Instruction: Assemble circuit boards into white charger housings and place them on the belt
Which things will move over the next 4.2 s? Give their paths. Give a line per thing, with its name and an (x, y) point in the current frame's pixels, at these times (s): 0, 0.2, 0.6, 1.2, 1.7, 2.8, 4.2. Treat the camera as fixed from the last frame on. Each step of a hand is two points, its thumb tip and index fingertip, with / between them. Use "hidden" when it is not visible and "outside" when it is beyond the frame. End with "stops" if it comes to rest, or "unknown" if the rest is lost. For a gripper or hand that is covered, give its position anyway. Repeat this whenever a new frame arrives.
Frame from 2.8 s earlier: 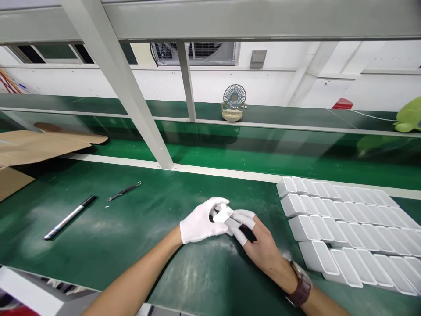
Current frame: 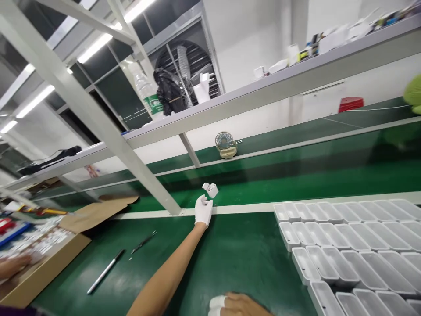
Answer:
black tweezers: (143, 243) (143, 243) (143, 243) (149, 249) stops
left hand: (212, 199)/(208, 195) (208, 220)/(203, 211) (150, 244)/(149, 240) (153, 248)/(158, 242) (151, 251)/(160, 242) (151, 252)/(160, 242) (143, 254)/(152, 243)

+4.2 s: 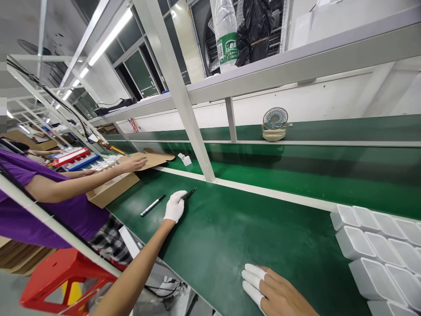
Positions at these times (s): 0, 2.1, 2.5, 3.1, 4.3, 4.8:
circuit board with white plug cap: hidden (416, 180) (416, 180) (347, 175) (285, 227) (285, 228)
left hand: (179, 199)/(186, 194) (283, 218)/(297, 226) (280, 219)/(294, 229) (277, 221)/(291, 229) (260, 189)/(262, 186) (376, 297)/(403, 305)

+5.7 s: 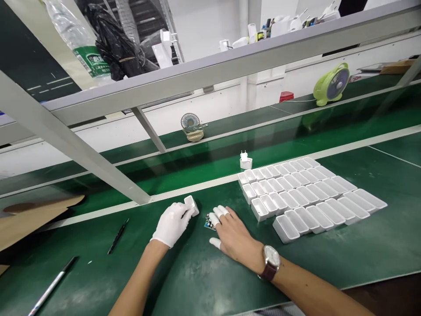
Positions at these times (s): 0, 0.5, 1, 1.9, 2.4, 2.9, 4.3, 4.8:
circuit board with white plug cap: (210, 221) (206, 225) (197, 217) (195, 221) (195, 223) (195, 224) (194, 224) (201, 227)
white charger housing: (191, 206) (197, 213) (206, 225) (202, 225) (203, 226) (204, 228) (206, 229) (210, 230)
left hand: (192, 209)/(191, 212) (197, 224)/(189, 202) (202, 235)/(198, 217) (199, 229)/(197, 211) (199, 230)/(198, 212) (202, 231)/(199, 214) (202, 231)/(200, 215) (208, 239)/(206, 215)
right hand: (212, 238)/(211, 216) (219, 229)/(216, 224) (213, 223)/(207, 207) (215, 230)/(202, 216) (215, 231)/(203, 217) (215, 232)/(203, 218) (214, 233)/(201, 219) (211, 234)/(205, 215)

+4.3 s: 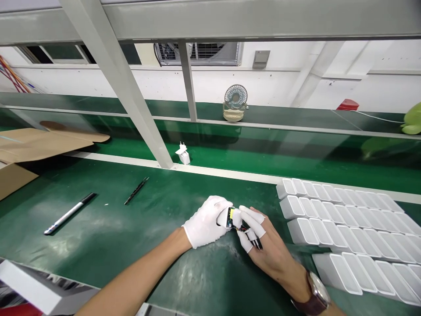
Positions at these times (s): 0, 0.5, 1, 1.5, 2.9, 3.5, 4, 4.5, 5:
circuit board with white plug cap: (233, 218) (236, 222) (230, 209) (228, 207) (224, 219) stops
white charger housing: (224, 218) (227, 220) (233, 214) (231, 212) (225, 222) stops
left hand: (227, 222)/(233, 206) (232, 232)/(237, 207) (229, 216)/(231, 206) (229, 211)/(228, 201) (224, 208)/(226, 209) stops
right hand: (246, 232)/(242, 215) (244, 234)/(244, 211) (246, 229)/(239, 212) (243, 228)/(235, 213) (229, 230)/(229, 213) (232, 231)/(232, 214) (230, 232)/(232, 214) (229, 233)/(231, 214) (230, 233)/(228, 214)

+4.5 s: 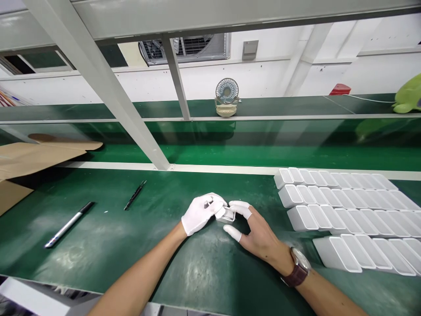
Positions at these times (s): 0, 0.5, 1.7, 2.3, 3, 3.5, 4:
circuit board with white plug cap: (225, 214) (227, 214) (226, 218) (226, 217) (230, 205) (231, 207) (232, 210)
white charger housing: (227, 216) (229, 216) (228, 219) (227, 219) (238, 219) (237, 216) (235, 211)
left hand: (224, 202)/(226, 207) (223, 202)/(227, 207) (224, 203)/(227, 206) (224, 203)/(227, 207) (235, 224)/(238, 199) (233, 223)/(233, 197) (229, 214)/(228, 201)
right hand: (230, 228)/(230, 209) (230, 227)/(228, 209) (232, 224)/(230, 214) (232, 225)/(228, 213) (241, 205)/(234, 209) (242, 206)/(233, 212) (237, 219)/(235, 208)

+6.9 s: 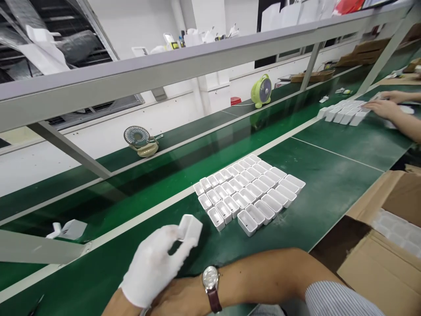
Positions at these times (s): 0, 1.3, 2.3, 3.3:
white charger housing: (190, 229) (164, 240) (162, 252) (151, 262)
left hand: (190, 242)/(186, 239) (164, 250)/(164, 239) (160, 262)/(163, 249) (166, 261)/(155, 275)
right hand: outside (239, 266)/(243, 273) (167, 313)/(174, 312) unknown

